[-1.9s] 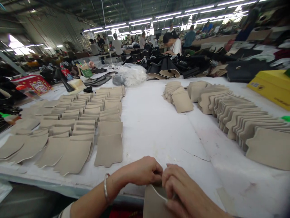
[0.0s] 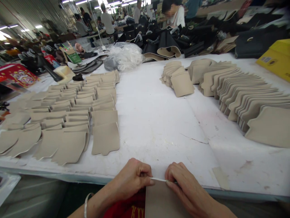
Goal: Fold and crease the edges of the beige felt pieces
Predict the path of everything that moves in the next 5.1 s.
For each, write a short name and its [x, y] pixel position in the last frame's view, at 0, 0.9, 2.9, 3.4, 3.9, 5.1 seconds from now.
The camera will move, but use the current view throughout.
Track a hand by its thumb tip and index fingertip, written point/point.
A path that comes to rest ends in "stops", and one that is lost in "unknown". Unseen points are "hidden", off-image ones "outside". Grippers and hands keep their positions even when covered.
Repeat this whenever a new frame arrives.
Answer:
beige felt piece: [162, 201] [171, 203] [190, 118] stops
beige felt piece: [106, 139] [106, 139] [106, 139] [110, 140] [157, 169] [162, 187]
left hand: [154, 184]/[150, 187] [164, 183]/[170, 189] [128, 146]/[128, 138] [100, 137]/[97, 132] [146, 152]/[149, 153] [156, 166]/[155, 170]
right hand: [169, 178]/[171, 188] [178, 183]/[176, 181] unknown

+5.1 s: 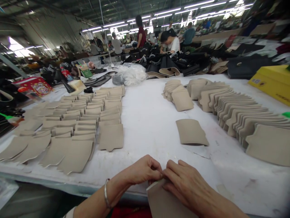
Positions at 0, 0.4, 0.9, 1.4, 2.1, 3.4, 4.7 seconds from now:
beige felt piece: [165, 203] [165, 208] [160, 202] [167, 206] [166, 217] outside outside
left hand: [160, 178]/[159, 182] [159, 183]/[158, 185] [154, 169]/[155, 173] [160, 196]/[163, 183] [158, 196]/[157, 207] [168, 197]/[172, 207] [158, 192]/[158, 203]
right hand: [170, 182]/[166, 182] [169, 185]/[168, 187] [173, 204]/[174, 208] [171, 184]/[171, 191] [168, 192]/[169, 201] [174, 196]/[175, 196] [184, 197]/[193, 209]

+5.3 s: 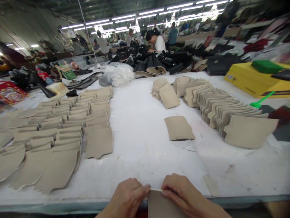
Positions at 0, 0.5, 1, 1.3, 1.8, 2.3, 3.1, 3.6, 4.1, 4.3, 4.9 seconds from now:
beige felt piece: [164, 207] [171, 184] [177, 161] [179, 127] [172, 116] [158, 126] stops
beige felt piece: [99, 143] [99, 143] [99, 143] [99, 143] [97, 136] [135, 164] [144, 183] [144, 187] [144, 191] [144, 192] [141, 199]
right hand: [164, 188]/[164, 195] [163, 187]/[160, 175] [192, 145]/[185, 137] [185, 136]/[176, 128] [181, 119]/[170, 114] [151, 140]/[149, 134] [151, 165]/[148, 166] [147, 166]/[141, 166] [145, 169]/[143, 169] [145, 167]/[143, 168] [149, 180]/[148, 188]

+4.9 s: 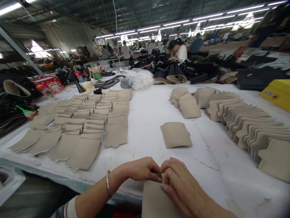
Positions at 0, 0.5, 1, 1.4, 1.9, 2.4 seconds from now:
beige felt piece: [159, 202] [161, 214] [164, 216] [166, 215] outside outside
left hand: [160, 179]/[154, 182] [151, 202]/[156, 198] [152, 197]/[158, 203] [157, 195]/[158, 200] [167, 200]/[177, 208] [163, 200]/[175, 205]
right hand: [169, 185]/[168, 193] [167, 192]/[164, 197] [170, 192]/[170, 202] [171, 193]/[170, 200] [178, 207]/[178, 205] [181, 208]/[182, 207]

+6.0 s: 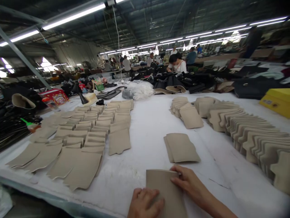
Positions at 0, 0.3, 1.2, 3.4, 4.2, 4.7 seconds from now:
beige felt piece: [165, 193] [168, 204] outside [167, 210] outside outside
left hand: [160, 207]/[165, 197] [158, 179]/[162, 184] [164, 194]/[163, 199] outside/[168, 211] outside outside
right hand: [173, 177]/[169, 175] [172, 186]/[169, 186] [172, 200]/[165, 196] [176, 196]/[179, 207] outside [180, 217]/outside

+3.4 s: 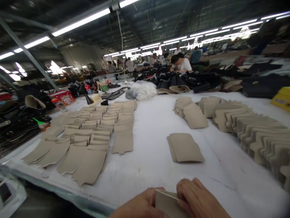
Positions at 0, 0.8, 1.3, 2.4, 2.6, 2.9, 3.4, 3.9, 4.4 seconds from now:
beige felt piece: [169, 205] outside outside outside outside outside outside outside hidden
left hand: outside/[171, 207] [168, 217]/outside outside outside [176, 217]/outside outside [168, 212]/outside [172, 209]/outside [156, 173]/[156, 171]
right hand: [179, 194]/[182, 204] [181, 216]/outside [183, 215]/outside outside outside outside [172, 216]/outside [170, 213]/outside unknown

